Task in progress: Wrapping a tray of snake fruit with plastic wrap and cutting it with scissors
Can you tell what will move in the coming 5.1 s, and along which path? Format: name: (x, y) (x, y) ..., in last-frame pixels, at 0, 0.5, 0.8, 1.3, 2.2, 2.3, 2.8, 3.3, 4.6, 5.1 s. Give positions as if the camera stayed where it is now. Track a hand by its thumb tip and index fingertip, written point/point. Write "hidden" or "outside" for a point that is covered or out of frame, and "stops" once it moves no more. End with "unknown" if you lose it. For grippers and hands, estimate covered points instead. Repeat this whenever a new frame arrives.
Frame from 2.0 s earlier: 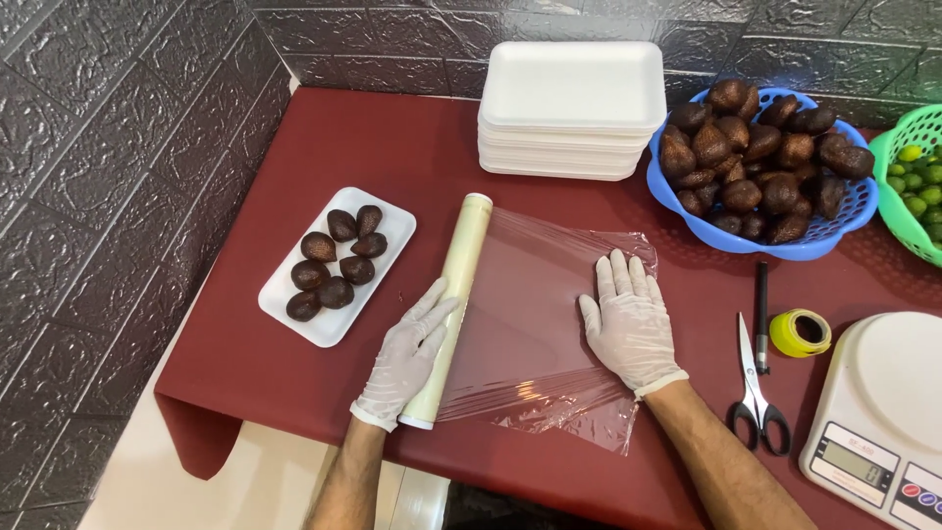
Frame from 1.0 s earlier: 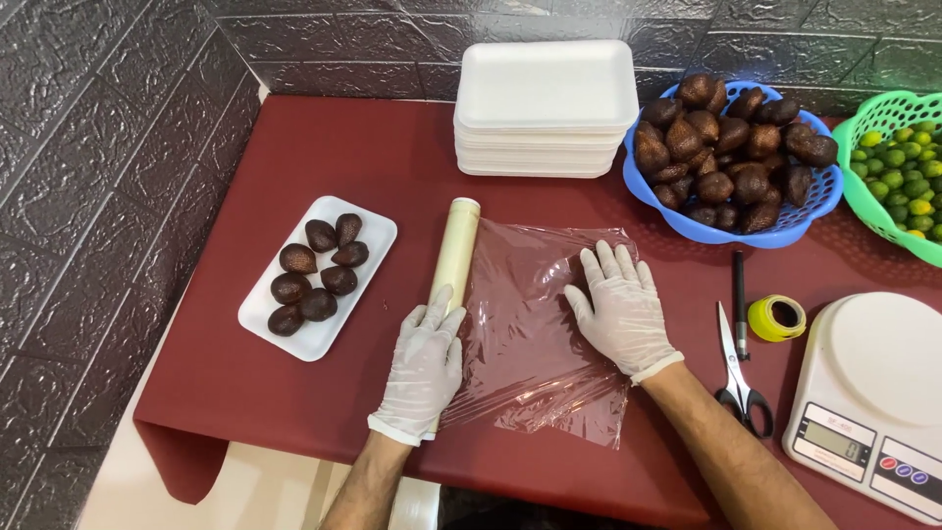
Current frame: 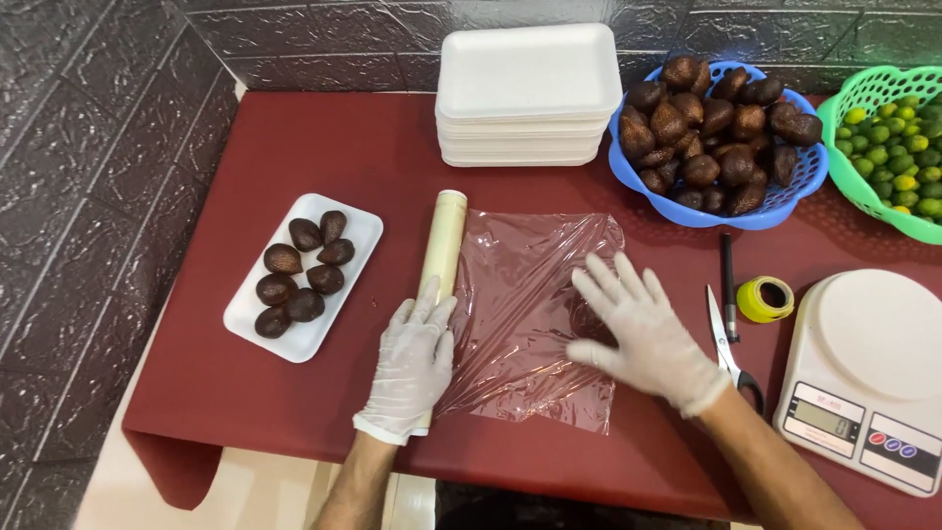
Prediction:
left hand: (448, 339)/(454, 301) (441, 331)/(443, 281) (438, 330)/(440, 279) (435, 329)/(440, 278) (442, 332)/(446, 283) (442, 330)/(446, 282) (442, 332)/(445, 283) (439, 332)/(441, 281) (445, 297)/(450, 256) (457, 304)/(454, 259)
right hand: (563, 357)/(569, 273) (600, 441)/(599, 320) (606, 445)/(604, 321) (611, 449)/(603, 324) (592, 352)/(590, 295) (590, 347)/(589, 293) (609, 343)/(605, 284) (618, 342)/(610, 277) (620, 317)/(621, 268) (616, 306)/(619, 265)

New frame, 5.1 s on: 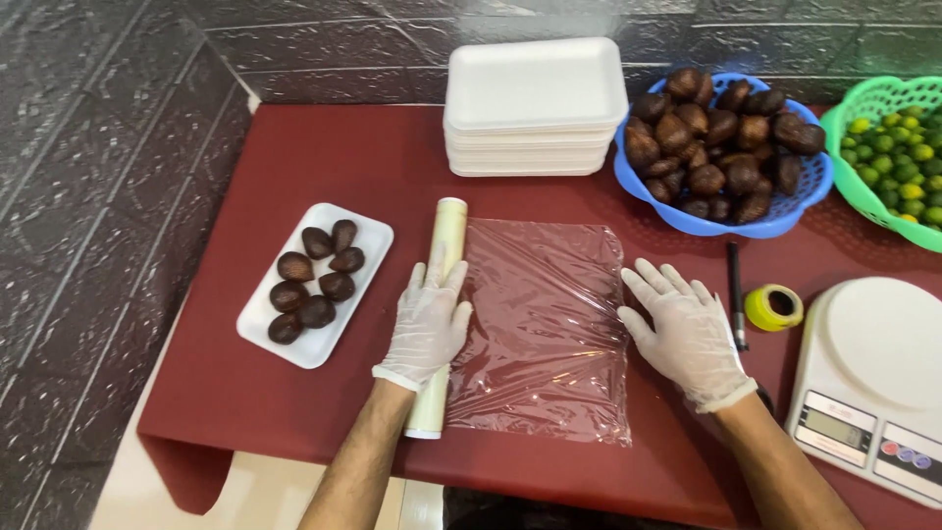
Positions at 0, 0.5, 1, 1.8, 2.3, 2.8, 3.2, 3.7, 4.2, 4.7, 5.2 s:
white foam tray of snake fruit: (315, 284) (315, 284) (315, 284) (315, 275) (400, 241) (524, 274) (560, 303) (576, 312) stops
left hand: (466, 311)/(462, 266) (399, 314)/(378, 273) (247, 368)/(229, 351) (240, 343)/(245, 318) (298, 278)/(286, 256) (434, 221)/(443, 234) (544, 204)/(522, 217) (596, 217)/(568, 219) stops
right hand: (623, 313)/(626, 272) (482, 271)/(476, 247) (344, 201)/(347, 187) (364, 212)/(354, 201) (443, 208)/(444, 188) (608, 327)/(609, 292) (601, 420)/(605, 389) (591, 432)/(590, 405) stops

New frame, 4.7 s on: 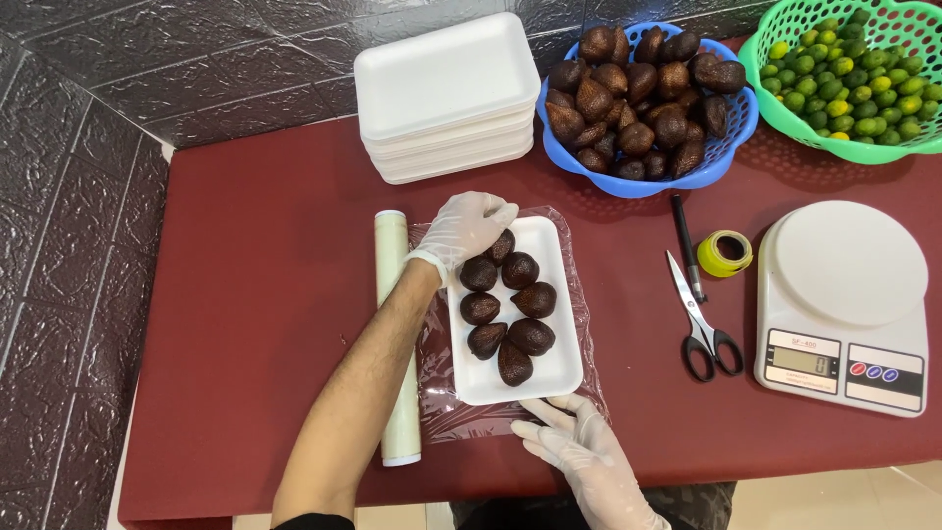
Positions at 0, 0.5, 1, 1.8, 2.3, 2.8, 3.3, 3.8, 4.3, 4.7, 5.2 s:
left hand: (508, 210)/(479, 216) (508, 211)/(479, 218) (504, 208)/(474, 216) (498, 209)/(469, 214) (496, 212)/(471, 216) (494, 214)/(468, 216) (497, 214)/(469, 220) (497, 216)/(469, 222) (490, 223)/(471, 228) (422, 263)/(409, 232) (416, 332)/(370, 295)
right hand: (541, 428)/(541, 395) (543, 427)/(542, 394) (543, 429)/(540, 398) (538, 430)/(537, 399) (542, 426)/(536, 395) (542, 432)/(537, 401) (539, 433)/(537, 402) (538, 433)/(536, 402) (553, 425)/(540, 401) (609, 445)/(589, 428) (614, 317)/(603, 302)

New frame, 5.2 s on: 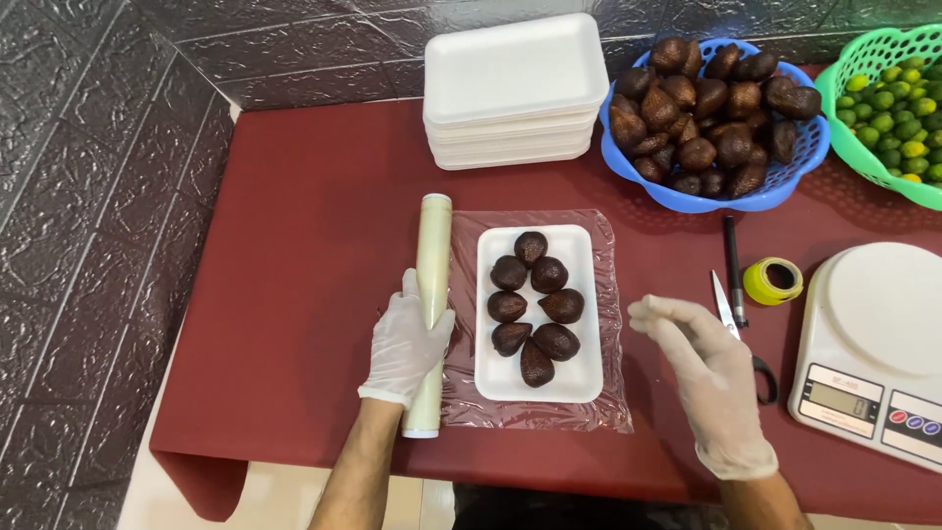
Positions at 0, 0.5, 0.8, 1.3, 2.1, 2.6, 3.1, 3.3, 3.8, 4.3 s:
roll of plastic wrap: (428, 312) (437, 308) (476, 310) (478, 312) (475, 311) (467, 311) (460, 311) (467, 312) (499, 308) (540, 306)
left hand: (448, 312)/(408, 270) (465, 297)/(426, 257) (488, 292)/(450, 260) (492, 301)/(455, 266) (431, 285)/(447, 266) (465, 301)/(474, 263) (463, 300)/(470, 263) stops
right hand: (652, 322)/(641, 306) (601, 310)/(600, 293) (526, 290)/(522, 268) (468, 288)/(488, 252) (452, 284)/(486, 230) (456, 286)/(447, 255) (442, 290)/(447, 256) (444, 300)/(457, 256) (469, 290)/(472, 236) (510, 290)/(512, 236)

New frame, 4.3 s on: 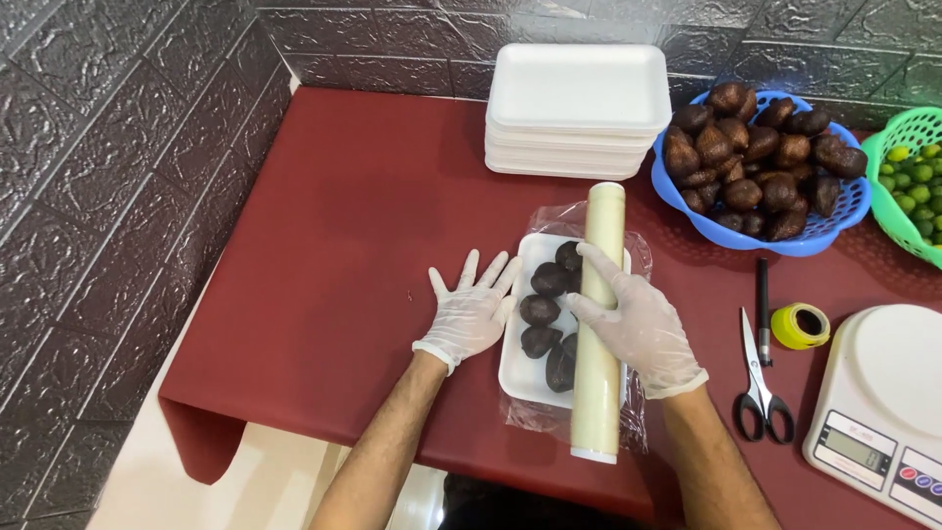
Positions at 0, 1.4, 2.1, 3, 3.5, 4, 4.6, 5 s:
roll of plastic wrap: (601, 317) (624, 322) (641, 321) (660, 332) (665, 338) (665, 340) (654, 341) (633, 338)
white foam tray of snake fruit: (567, 322) (567, 322) (567, 322) (567, 322) (567, 322) (567, 322) (557, 326) (537, 330)
left hand: (509, 301)/(518, 260) (507, 302)/(519, 262) (506, 304)/(519, 262) (506, 304)/(518, 262) (507, 304)/(518, 262) (508, 303)/(505, 313) (503, 306)/(497, 316) (478, 317)/(472, 329)
right hand: (567, 297)/(574, 246) (600, 295)/(593, 261) (611, 302)/(610, 262) (630, 309)/(633, 268) (641, 300)/(641, 269) (642, 303)/(638, 271) (631, 304)/(629, 275) (602, 306)/(603, 270)

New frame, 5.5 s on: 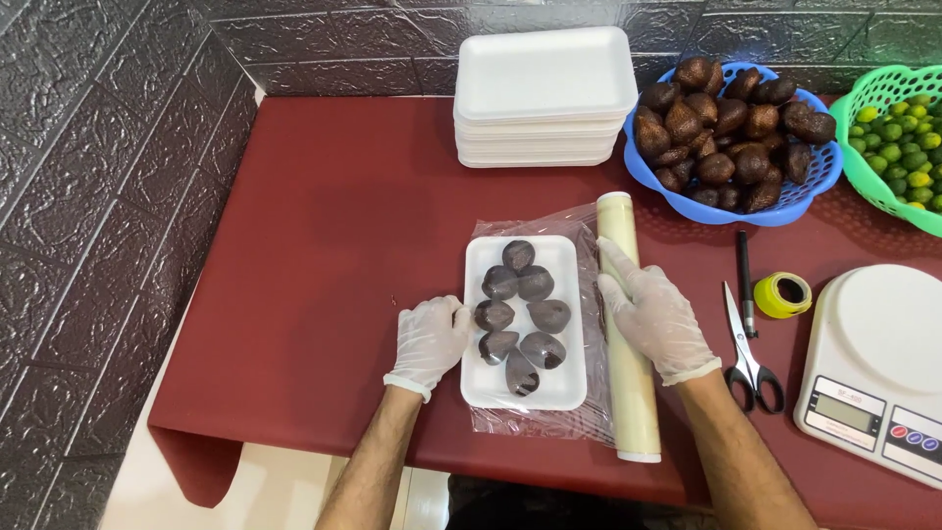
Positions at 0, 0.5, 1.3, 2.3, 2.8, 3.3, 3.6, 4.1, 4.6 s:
roll of plastic wrap: (626, 322) (630, 326) (630, 329) (647, 322) stops
left hand: (461, 311)/(458, 324) (461, 311)/(459, 324) (463, 314)/(461, 324) (461, 316)/(459, 325) (461, 315)/(458, 322) (480, 293)/(475, 288) (589, 309)/(583, 252) (602, 306)/(586, 248) (603, 309)/(586, 253)
right hand: (601, 277)/(603, 244) (612, 285)/(637, 236) (617, 302)/(638, 247) (621, 301)/(624, 259) (628, 305)/(625, 268) (630, 301)/(628, 268) (629, 300)/(627, 267) (626, 304)/(624, 271) (620, 307)/(620, 274)

